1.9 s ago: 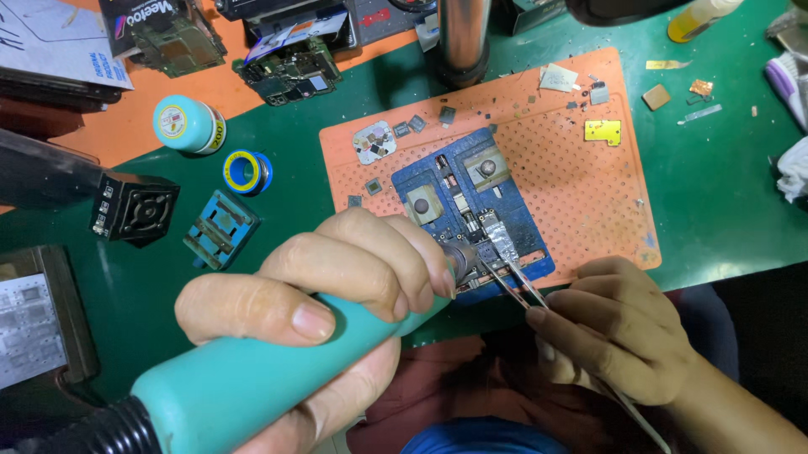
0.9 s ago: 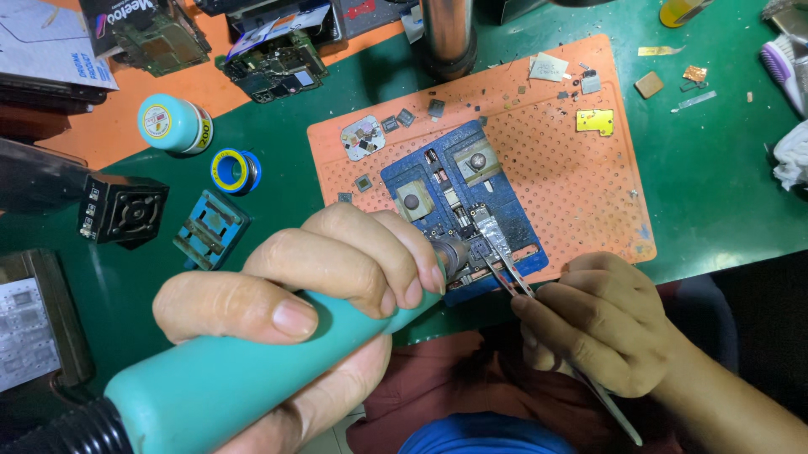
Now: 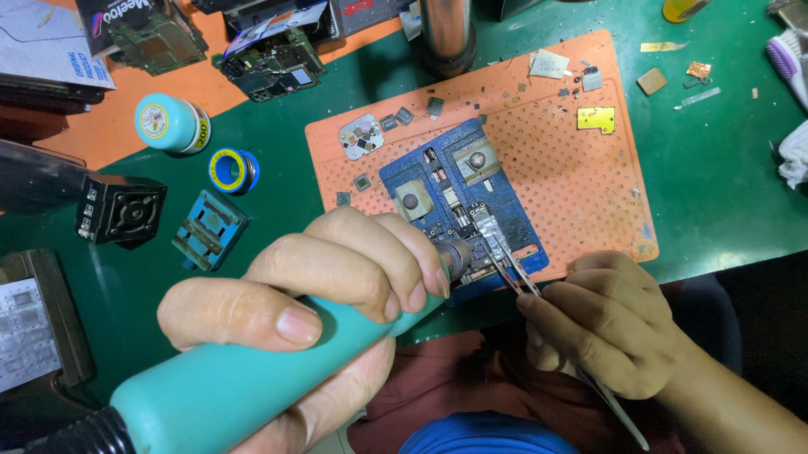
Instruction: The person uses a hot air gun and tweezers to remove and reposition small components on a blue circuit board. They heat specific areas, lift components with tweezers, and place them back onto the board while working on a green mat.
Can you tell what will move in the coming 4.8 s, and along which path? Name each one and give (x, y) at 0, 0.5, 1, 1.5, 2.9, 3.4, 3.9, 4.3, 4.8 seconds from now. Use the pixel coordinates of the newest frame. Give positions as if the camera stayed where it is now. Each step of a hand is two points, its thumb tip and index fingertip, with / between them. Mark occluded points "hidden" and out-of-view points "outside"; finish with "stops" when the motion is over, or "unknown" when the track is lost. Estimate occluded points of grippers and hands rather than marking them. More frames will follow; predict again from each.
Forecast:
teal hot air gun: (282, 361) (289, 360) (294, 361) (300, 363) outside outside outside outside (172, 335)
metal tweezers: (561, 335) (561, 335) (562, 336) (563, 336) (410, 205) (423, 248) (526, 222) (571, 225) (645, 320)
blue holder with clamped circuit board: (463, 208) (463, 208) (463, 208) (463, 208) (389, 269) (400, 262) (429, 267) (479, 251) (493, 248)
left hand: (240, 449)/(296, 339) (251, 416)/(303, 345) (253, 428)/(307, 341) (275, 434)/(312, 349) unknown
right hand: (531, 319)/(522, 304) (533, 319)/(523, 302) (537, 317)/(528, 305) (536, 318)/(527, 303) (480, 218)/(435, 222) (443, 242)/(431, 250) (499, 321)/(500, 220) (503, 317)/(542, 229) (608, 332)/(564, 266)

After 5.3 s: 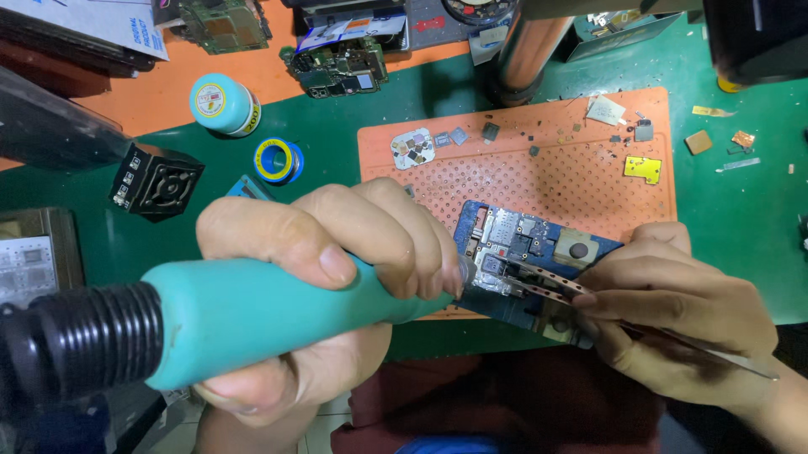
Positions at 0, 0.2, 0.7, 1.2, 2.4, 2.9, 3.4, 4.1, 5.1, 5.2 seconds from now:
teal hot air gun: (303, 306) (339, 303) (334, 314) (360, 339) (360, 327) stops
metal tweezers: (627, 324) (623, 315) (611, 320) stops
right hand: (585, 326)/(580, 310) (584, 321)/(572, 298) (579, 323)/(565, 305) (576, 321)/(563, 305) (578, 320)/(562, 306) stops

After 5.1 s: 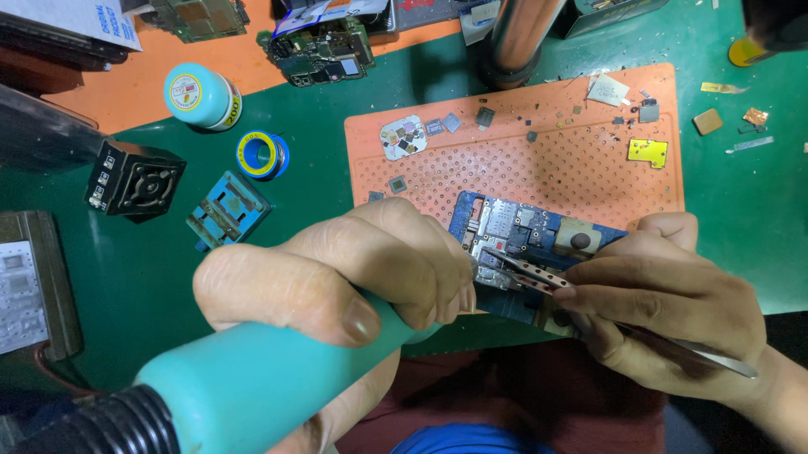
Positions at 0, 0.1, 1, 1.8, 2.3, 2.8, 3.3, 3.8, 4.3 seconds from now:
right hand: (578, 319)/(560, 305) (578, 319)/(560, 305) (576, 323)/(563, 306) (574, 311)/(562, 299) (576, 311)/(564, 295) (576, 312)/(568, 293) stops

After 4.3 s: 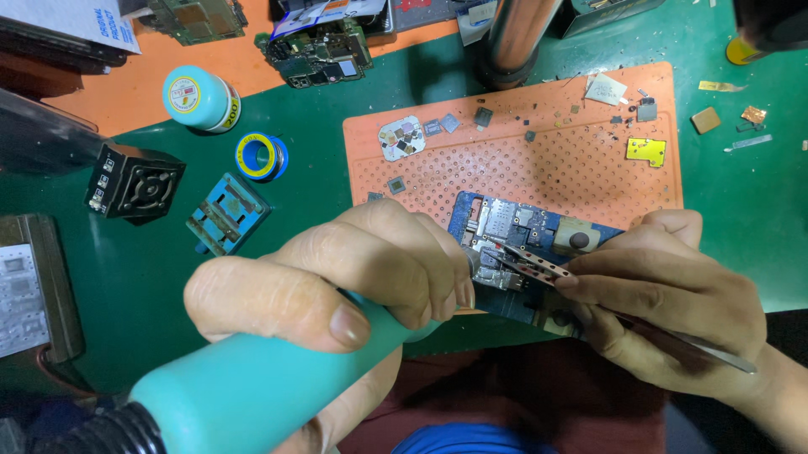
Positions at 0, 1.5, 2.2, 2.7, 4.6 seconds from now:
teal hot air gun: (293, 368) (254, 384) (274, 375) (280, 370) hidden

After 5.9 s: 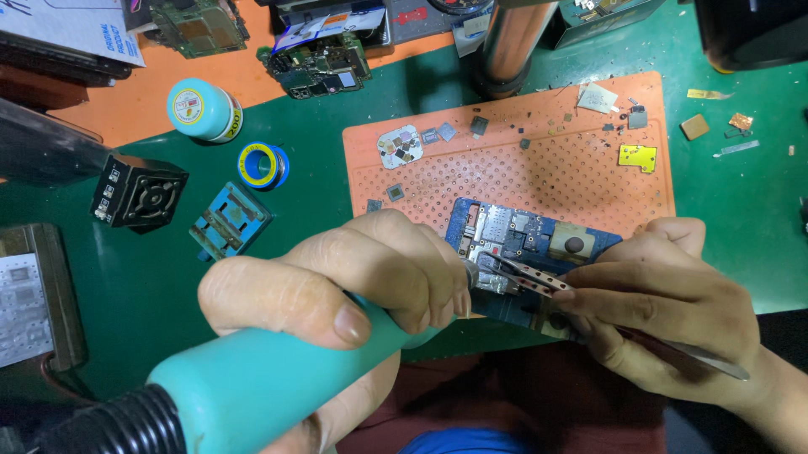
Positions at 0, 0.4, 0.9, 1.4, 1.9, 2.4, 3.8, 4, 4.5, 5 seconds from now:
teal hot air gun: (303, 363) (308, 363) (307, 364) (307, 366) (301, 367) (307, 369) (269, 329) (260, 337) (306, 359) hidden
metal tweezers: (609, 317) (613, 317) (617, 319) (623, 316) (625, 312) (627, 314) (626, 315) (627, 315) (625, 315) (661, 313)
right hand: (579, 325)/(563, 304) (584, 326)/(566, 306) (590, 327)/(570, 308) (591, 317)/(573, 303) (588, 309)/(576, 297) (590, 311)/(577, 296) (590, 311)/(576, 301) (590, 310)/(576, 300) (591, 313)/(578, 300) (623, 306)/(612, 285)

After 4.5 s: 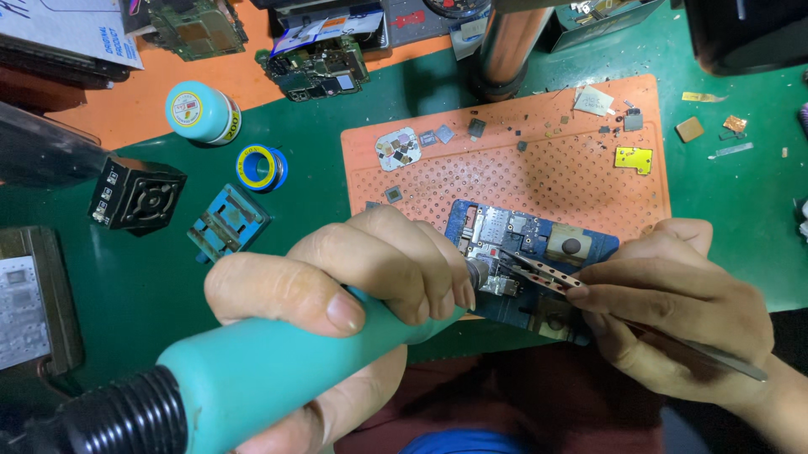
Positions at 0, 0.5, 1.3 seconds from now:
teal hot air gun: (309, 353) (210, 276) (82, 250)
metal tweezers: (622, 314) (657, 312) (646, 235)
blue holder with clamped circuit board: (525, 270) (525, 270) (533, 249)
right hand: (588, 312)/(576, 300) (620, 305)/(610, 284) (565, 324)/(610, 288)

